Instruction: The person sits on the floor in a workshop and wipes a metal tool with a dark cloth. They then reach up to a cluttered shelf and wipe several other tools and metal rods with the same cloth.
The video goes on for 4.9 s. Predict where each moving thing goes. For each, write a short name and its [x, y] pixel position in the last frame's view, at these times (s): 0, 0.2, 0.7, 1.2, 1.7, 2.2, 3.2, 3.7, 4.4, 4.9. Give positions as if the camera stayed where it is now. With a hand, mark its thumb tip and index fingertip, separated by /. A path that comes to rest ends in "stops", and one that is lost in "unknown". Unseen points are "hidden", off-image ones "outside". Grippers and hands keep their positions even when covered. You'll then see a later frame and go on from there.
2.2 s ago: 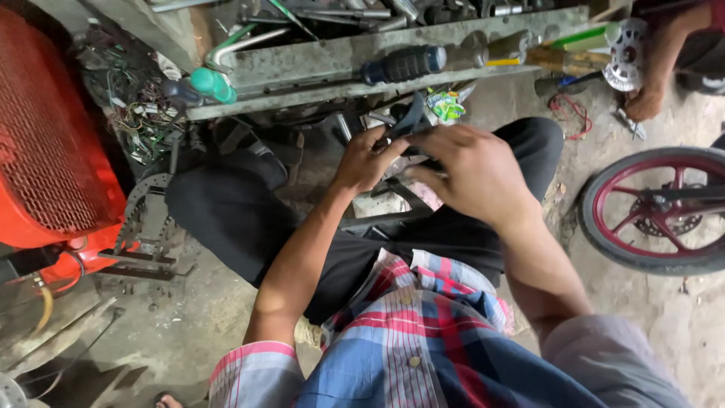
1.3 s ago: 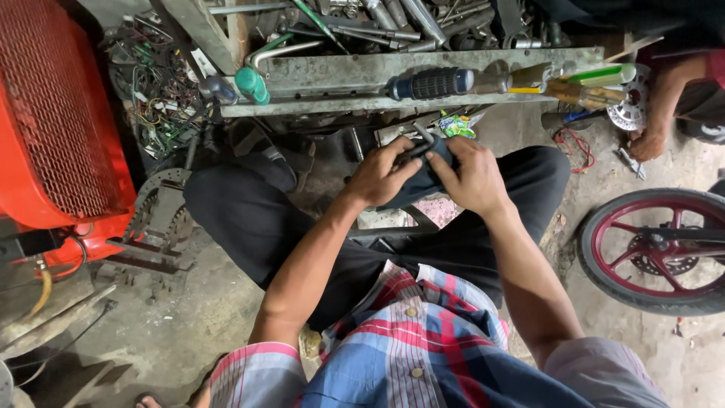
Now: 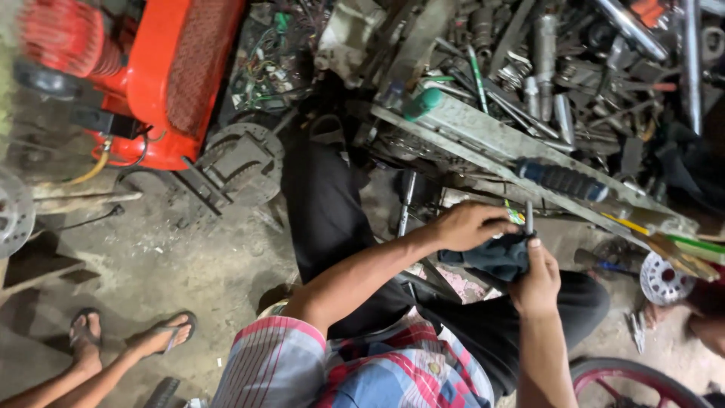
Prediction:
dark cloth: [496, 256] [502, 260] [478, 244] [484, 251] [494, 232] [508, 252] [500, 260] [497, 258] [504, 255] [482, 261]
metal T-handle wrench: [527, 221] [515, 188] [520, 219] [504, 191] [505, 195] [509, 212] [486, 254] [499, 239] [503, 227] [497, 224]
left hand: [509, 228]/[511, 223] [505, 190]/[506, 179] [505, 213]/[507, 208] [495, 191]/[495, 187] [492, 204]/[491, 202] [502, 211]/[502, 212] [487, 259]/[484, 247] [502, 255]/[498, 242] [513, 235]/[512, 231] [496, 213]/[496, 219]
right hand: [536, 244]/[517, 241] [543, 257]/[520, 257] [528, 231]/[490, 217] [530, 249]/[503, 232] [498, 238]/[511, 227] [540, 262]/[525, 248] [513, 248]/[515, 254] [511, 254]/[498, 258] [514, 246]/[507, 244] [512, 250]/[498, 250]

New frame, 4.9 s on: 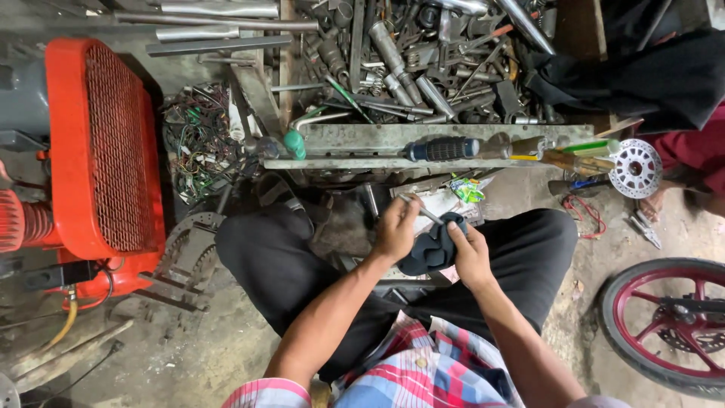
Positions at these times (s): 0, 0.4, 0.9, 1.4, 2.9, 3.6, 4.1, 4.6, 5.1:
dark cloth: [432, 247] [431, 242] [431, 251] [420, 265] [434, 249] [437, 234] [442, 227] [445, 223] [464, 221]
metal T-handle wrench: [423, 211] [424, 209] [422, 221] [425, 230] [419, 204] [425, 205] [423, 204] [419, 211] [420, 205]
left hand: [415, 202]/[421, 207] [417, 200]/[422, 205] [414, 198]/[420, 210] [425, 209]/[428, 222] [414, 201]/[415, 200] [424, 207]/[419, 206] [421, 207]/[417, 206] [428, 214]/[424, 209] [419, 205]/[415, 206]
right hand: [450, 225]/[440, 231] [455, 218]/[440, 224] [454, 222]/[439, 228] [439, 221]/[415, 232] [457, 227]/[438, 222] [467, 211]/[453, 209] [472, 205]/[456, 204] [443, 217]/[441, 219] [487, 209]/[483, 197]

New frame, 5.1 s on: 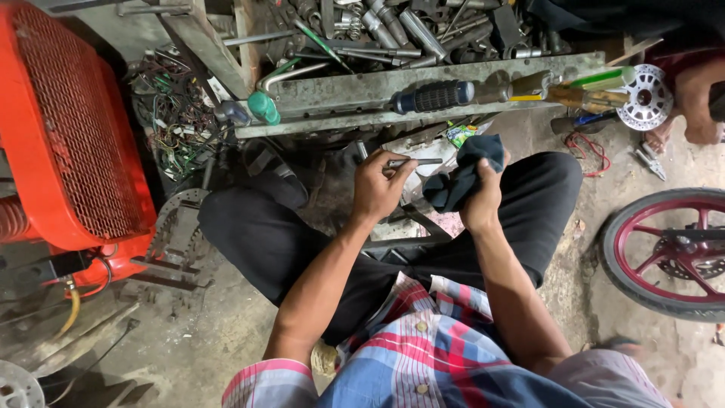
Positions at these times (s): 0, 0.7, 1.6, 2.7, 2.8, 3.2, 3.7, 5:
dark cloth: [462, 176] [449, 161] [438, 171] [424, 192] [420, 193] [383, 216] [397, 200] [407, 193]
metal T-handle wrench: [413, 162] [406, 155] [411, 178] [410, 173] [407, 173] [392, 179] [395, 172] [395, 167]
left hand: [413, 162]/[409, 164] [399, 153]/[398, 162] [415, 166]/[417, 171] [425, 178]/[421, 172] [423, 177]/[420, 171] [384, 148]/[390, 160] [388, 151]/[410, 154] [393, 192]/[399, 176]
right hand: [486, 160]/[481, 148] [442, 165]/[444, 152] [463, 164]/[455, 157] [414, 189]/[409, 186] [411, 200]/[406, 197] [395, 203]/[388, 205] [405, 177]/[396, 185] [419, 169]/[410, 188]

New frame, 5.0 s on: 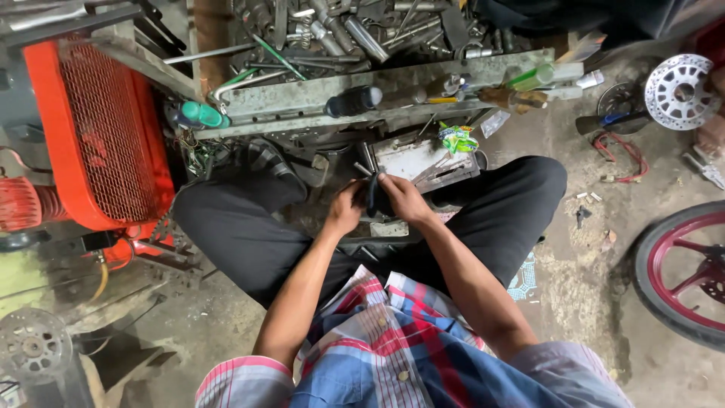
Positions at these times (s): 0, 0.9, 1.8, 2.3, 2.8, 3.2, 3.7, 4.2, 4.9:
dark cloth: [374, 196] [366, 196] [363, 203] [362, 201] [369, 183] [361, 193] [364, 190] [379, 182] [384, 189]
metal T-handle wrench: [362, 171] [349, 172] [342, 181] [345, 177] [327, 186] [330, 195] [319, 193] [353, 214] [328, 200]
left hand: [361, 195]/[366, 180] [354, 188]/[352, 179] [349, 195]/[345, 185] [347, 194]/[346, 184] [328, 190]/[340, 193] [354, 197]/[351, 190] [341, 192]/[344, 193] [373, 210]/[370, 202] [354, 192]/[345, 181]
right hand: [384, 174]/[378, 191] [371, 190]/[383, 192] [370, 197]/[384, 196] [360, 211]/[368, 200] [379, 170]/[379, 174] [364, 188]/[364, 190] [379, 193]/[375, 175] [384, 168]/[397, 163] [375, 189]/[363, 150]

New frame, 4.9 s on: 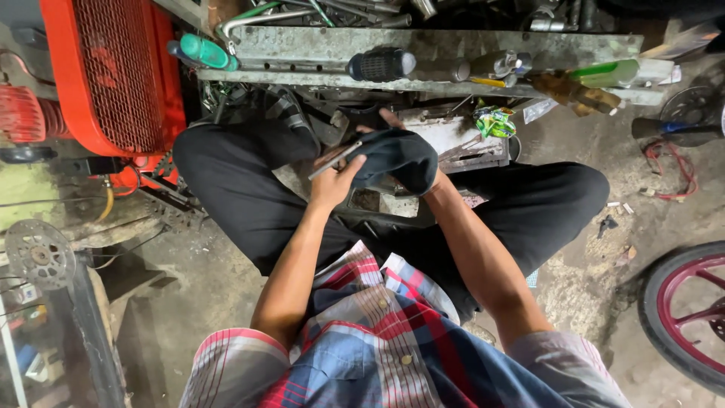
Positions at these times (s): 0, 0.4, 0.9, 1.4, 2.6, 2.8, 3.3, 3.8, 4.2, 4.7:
dark cloth: [397, 159] [371, 139] [402, 126] [363, 155] [401, 121] [404, 115] [399, 121] [406, 127] [403, 130] [399, 126]
metal T-handle wrench: [335, 161] [336, 160] [349, 154] [358, 170] [381, 160] [381, 154] [386, 160] [376, 135] [384, 160] [380, 156]
left hand: [364, 157]/[357, 143] [358, 151]/[355, 153] [368, 164]/[353, 154] [370, 176]/[368, 168] [371, 169]/[360, 167] [370, 164]/[358, 167] [374, 170]/[362, 172] [361, 156]/[352, 162] [372, 169]/[357, 173] [369, 168]/[354, 174]
right hand: [385, 157]/[380, 112] [401, 154]/[397, 114] [420, 112]/[413, 126] [371, 164]/[366, 145] [408, 123]/[410, 133] [412, 123]/[409, 122] [407, 128]/[410, 114] [408, 130]/[409, 134] [408, 128]/[410, 128] [406, 127]/[410, 114]

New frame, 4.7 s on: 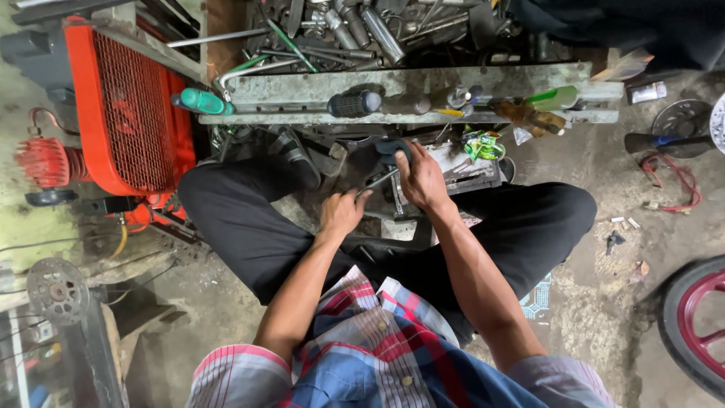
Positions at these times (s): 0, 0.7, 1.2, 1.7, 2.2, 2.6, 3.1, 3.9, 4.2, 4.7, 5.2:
dark cloth: [392, 152] [387, 149] [389, 149] [388, 150] [395, 155] [398, 150] [400, 158] [423, 184] [422, 186] [419, 190] [409, 178]
metal T-handle wrench: [379, 180] [372, 173] [379, 181] [371, 171] [381, 180] [370, 167] [386, 187] [391, 203] [395, 200] [383, 187] [387, 176]
left hand: [368, 192]/[356, 199] [362, 184]/[350, 191] [370, 190]/[356, 197] [361, 184]/[348, 187] [371, 191]/[358, 196] [359, 182]/[345, 187] [374, 197]/[362, 196] [383, 207]/[372, 207] [379, 206]/[367, 207] [366, 197]/[350, 200] [372, 191]/[359, 194]
right hand: [398, 153]/[403, 140] [392, 156]/[396, 132] [396, 157]/[402, 135] [397, 154]/[402, 139] [404, 150]/[407, 144] [399, 158]/[403, 147] [413, 152]/[408, 147] [436, 139]/[412, 153] [442, 140]/[423, 153] [420, 154]/[407, 172] [416, 145]/[415, 139]

